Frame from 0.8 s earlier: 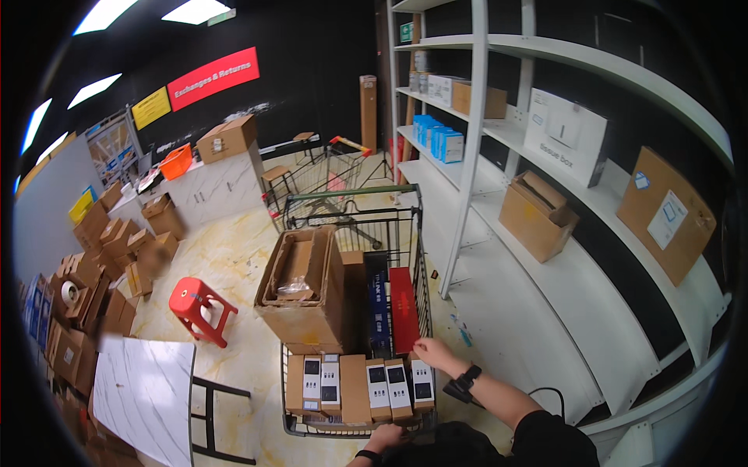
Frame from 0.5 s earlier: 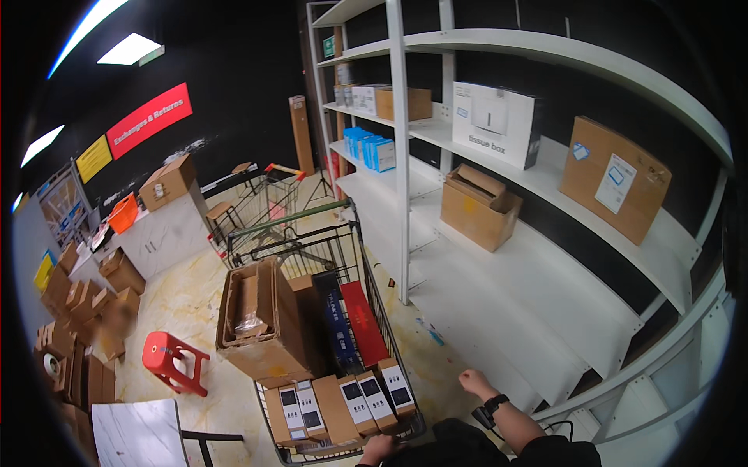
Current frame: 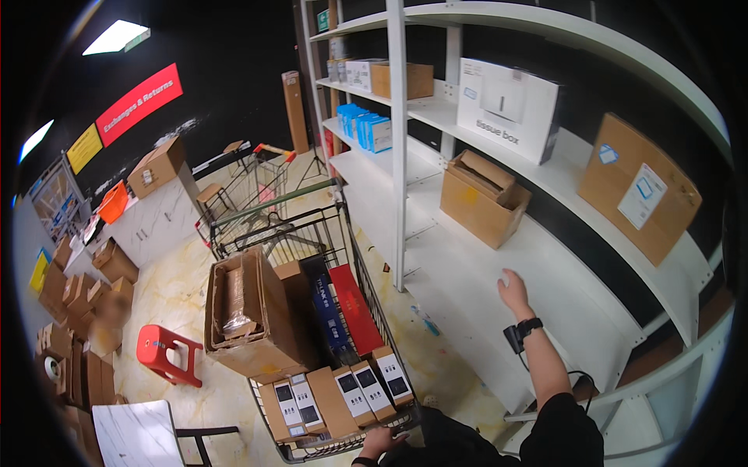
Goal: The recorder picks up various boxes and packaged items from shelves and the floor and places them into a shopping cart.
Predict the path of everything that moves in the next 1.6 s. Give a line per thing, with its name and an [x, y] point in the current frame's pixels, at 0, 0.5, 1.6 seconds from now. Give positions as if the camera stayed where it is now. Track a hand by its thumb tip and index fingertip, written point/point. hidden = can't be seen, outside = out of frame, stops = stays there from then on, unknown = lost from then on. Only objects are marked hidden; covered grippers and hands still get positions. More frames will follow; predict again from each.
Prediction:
open brown cardboard box: [483, 200] [479, 193] [449, 274]
right hand: [499, 281]/[504, 270] [494, 219]/[498, 204] [500, 279]/[517, 283]

